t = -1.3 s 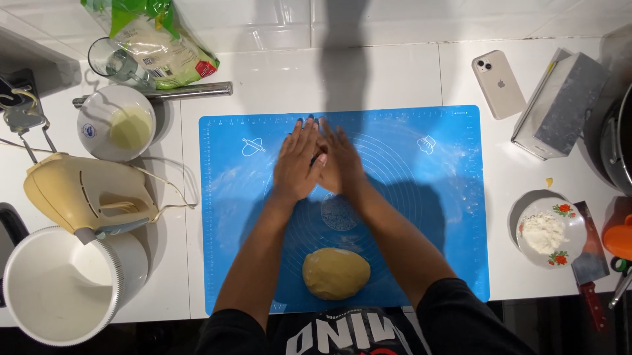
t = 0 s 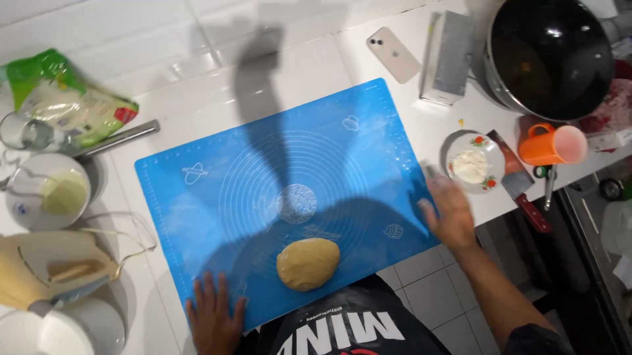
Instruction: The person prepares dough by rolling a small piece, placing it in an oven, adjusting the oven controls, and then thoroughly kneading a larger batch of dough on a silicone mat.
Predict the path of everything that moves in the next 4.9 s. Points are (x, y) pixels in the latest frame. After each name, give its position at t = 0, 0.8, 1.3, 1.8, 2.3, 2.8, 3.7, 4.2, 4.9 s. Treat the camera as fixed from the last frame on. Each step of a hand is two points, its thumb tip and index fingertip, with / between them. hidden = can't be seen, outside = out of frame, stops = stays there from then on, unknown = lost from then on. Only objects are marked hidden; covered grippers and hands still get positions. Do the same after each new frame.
left hand: (244, 299)/(222, 273) (198, 315)/(171, 299) (211, 314)/(188, 293) outside/(177, 342) (248, 261)/(228, 241) (277, 199)/(267, 174) (288, 192)/(276, 163) (234, 205)/(202, 187) (308, 267)/(304, 244)
right hand: (425, 205)/(427, 178) (515, 161)/(516, 161) (525, 79)/(541, 70) (162, 118)/(162, 101) (241, 195)/(239, 184) (283, 202)/(271, 176) (270, 196)/(260, 170) (344, 162)/(363, 128) (322, 264)/(314, 247)

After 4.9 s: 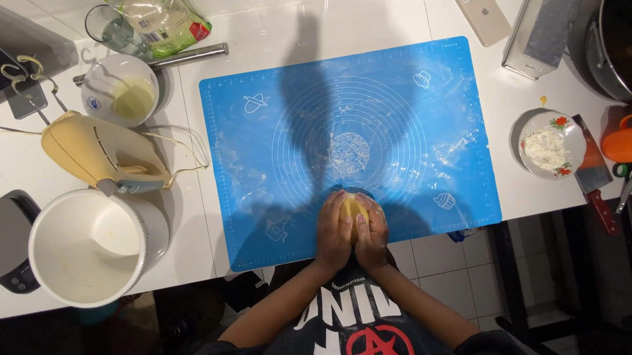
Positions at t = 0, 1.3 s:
ball of yellow dough: (353, 214) (353, 152)
left hand: (348, 217)/(346, 196) (347, 158)/(339, 134)
right hand: (362, 217)/(356, 201) (337, 175)/(334, 157)

